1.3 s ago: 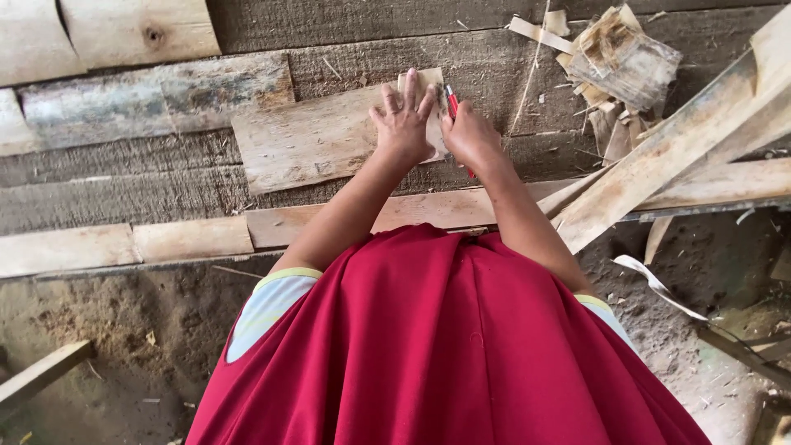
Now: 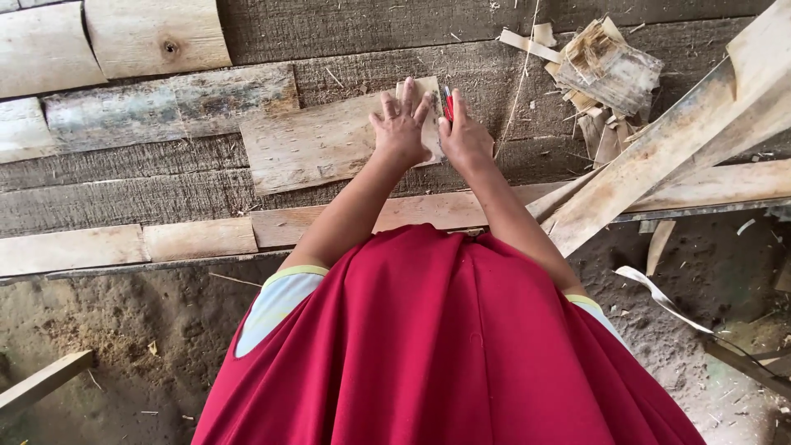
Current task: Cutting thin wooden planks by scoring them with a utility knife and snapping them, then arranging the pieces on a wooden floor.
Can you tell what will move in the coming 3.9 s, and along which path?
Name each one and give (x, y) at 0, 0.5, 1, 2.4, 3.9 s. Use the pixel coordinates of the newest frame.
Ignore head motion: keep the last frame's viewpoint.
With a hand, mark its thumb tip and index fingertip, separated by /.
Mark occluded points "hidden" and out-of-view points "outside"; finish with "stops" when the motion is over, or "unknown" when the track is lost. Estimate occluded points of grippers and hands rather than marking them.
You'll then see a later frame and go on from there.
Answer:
red utility knife: (449, 109) (445, 106) (447, 118) (445, 153) (444, 101)
right hand: (445, 119)/(463, 88) (439, 116)/(454, 89) (441, 130)/(456, 102) (436, 168)/(449, 135) (436, 111)/(449, 107)

